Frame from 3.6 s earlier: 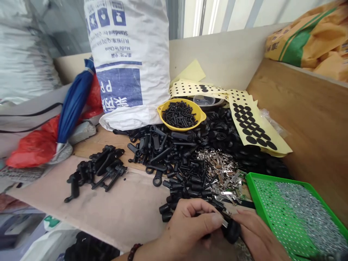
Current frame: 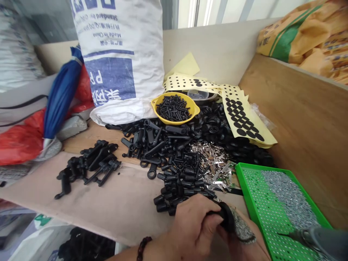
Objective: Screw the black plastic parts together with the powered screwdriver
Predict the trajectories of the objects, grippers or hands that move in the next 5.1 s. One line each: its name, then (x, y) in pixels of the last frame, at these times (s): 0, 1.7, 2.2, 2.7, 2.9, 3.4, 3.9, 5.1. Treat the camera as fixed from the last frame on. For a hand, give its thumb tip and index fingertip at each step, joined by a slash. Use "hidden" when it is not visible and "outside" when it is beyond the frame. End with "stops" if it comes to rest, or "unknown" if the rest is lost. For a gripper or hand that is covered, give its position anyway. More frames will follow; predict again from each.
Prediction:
round black plastic base: (227, 217) (231, 218) (233, 213) (237, 216) (233, 220) (243, 224) (240, 225) (246, 234)
black plastic cylindrical sleeve: (214, 214) (222, 213) (222, 208) (226, 212) (228, 214) (233, 221) (226, 218) (230, 225)
left hand: (217, 217)/(224, 215) (220, 215)/(228, 216) (227, 211)/(231, 213) (230, 216)/(234, 215) (226, 223)/(236, 223) (232, 224)/(241, 221) (232, 224)/(236, 222) (237, 231)/(242, 233)
right hand: (216, 212)/(216, 225) (226, 213)/(220, 224) (234, 209)/(225, 221) (234, 208)/(228, 224) (230, 212)/(224, 235) (237, 213)/(233, 235) (234, 210)/(236, 236) (242, 229)/(250, 253)

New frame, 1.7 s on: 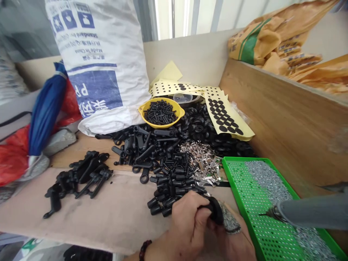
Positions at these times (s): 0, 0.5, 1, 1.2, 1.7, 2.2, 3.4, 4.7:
round black plastic base: (216, 210) (218, 206) (221, 207) (217, 212) (225, 214) (223, 215) (229, 223) (226, 221)
black plastic cylindrical sleeve: (206, 207) (207, 202) (209, 205) (211, 207) (215, 212) (210, 210) (214, 216) (212, 212)
left hand: (203, 209)/(211, 208) (211, 204)/(215, 205) (213, 208)/(217, 206) (210, 215)/(219, 214) (213, 215)/(221, 211) (214, 215)/(219, 212) (219, 221)/(225, 223) (212, 212)/(207, 233)
right hand: (212, 206)/(209, 219) (218, 202)/(214, 214) (217, 200)/(215, 217) (216, 205)/(214, 228) (220, 205)/(220, 227) (217, 202)/(223, 227) (224, 219)/(236, 241) (225, 217)/(223, 232)

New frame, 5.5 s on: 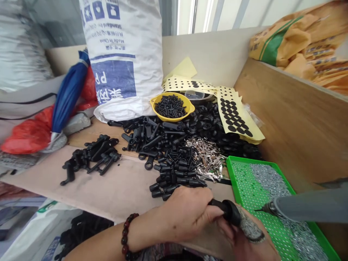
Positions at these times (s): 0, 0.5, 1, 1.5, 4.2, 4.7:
round black plastic base: (232, 212) (232, 213) (226, 213) (225, 202) (229, 216) (229, 212)
black plastic cylindrical sleeve: (217, 205) (219, 206) (216, 201) (213, 196) (219, 211) (216, 206)
left hand: (221, 210)/(209, 216) (227, 212)/(213, 216) (229, 225)/(207, 211) (215, 200)/(219, 208) (228, 226)/(210, 215) (217, 211)/(223, 216)
right hand: (224, 206)/(219, 223) (240, 214)/(233, 230) (220, 208)/(221, 228) (222, 198)/(225, 217) (232, 211)/(224, 229) (222, 208)/(221, 209)

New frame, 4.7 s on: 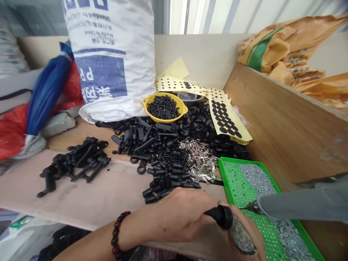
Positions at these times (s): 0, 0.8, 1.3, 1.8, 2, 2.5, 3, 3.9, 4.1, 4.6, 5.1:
round black plastic base: (225, 217) (223, 215) (223, 214) (222, 211) (218, 208) (215, 212) (212, 205) (218, 207) (218, 206) (214, 204) (223, 201)
black plastic cylindrical sleeve: (213, 213) (209, 208) (209, 209) (210, 209) (205, 203) (204, 207) hidden hidden hidden hidden hidden
left hand: (215, 219)/(220, 223) (217, 217)/(223, 207) (216, 216)/(219, 211) (214, 214)/(216, 214) (211, 207)/(214, 212) (211, 210)/(212, 216) (206, 196)/(206, 203) (210, 197)/(202, 209) (209, 197)/(204, 206) (207, 198)/(203, 202) (203, 184)/(198, 203)
right hand: (217, 212)/(216, 213) (213, 217)/(207, 204) (216, 218)/(210, 207) (211, 207)/(213, 218) (211, 203)/(210, 216) (207, 209)/(218, 228) (207, 204)/(201, 212) (210, 204)/(213, 219) (208, 207)/(214, 213) (209, 201)/(216, 220) (221, 199)/(227, 220)

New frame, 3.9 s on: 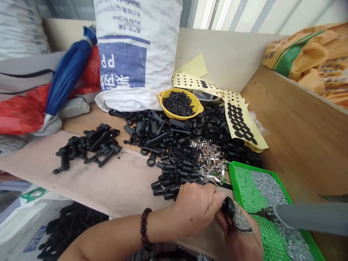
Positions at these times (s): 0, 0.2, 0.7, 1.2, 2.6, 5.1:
round black plastic base: (228, 207) (227, 207) (225, 203) (236, 202) (257, 202) (235, 215)
left hand: (223, 196)/(211, 207) (220, 196)/(213, 204) (218, 197)/(211, 201) (216, 182)/(209, 200) (215, 214)/(211, 214) (224, 185)/(216, 197)
right hand: (220, 203)/(221, 218) (217, 206)/(221, 213) (222, 200)/(225, 220) (236, 199)/(237, 221) (254, 197)/(248, 218) (243, 228)/(235, 230)

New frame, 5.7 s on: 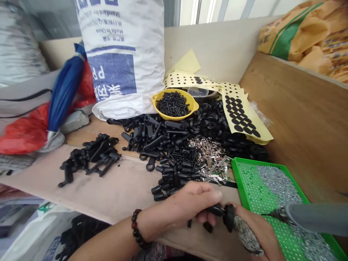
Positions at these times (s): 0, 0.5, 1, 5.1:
round black plastic base: (229, 217) (227, 218) (231, 214) (270, 194)
black plastic cylindrical sleeve: (215, 210) (213, 211) (217, 209) (253, 180)
left hand: (226, 193)/(219, 209) (223, 213)/(226, 219) (220, 211)/(224, 211) (218, 209)/(221, 201)
right hand: (231, 215)/(222, 227) (216, 216)/(227, 235) (223, 210)/(220, 222) (246, 190)/(245, 181)

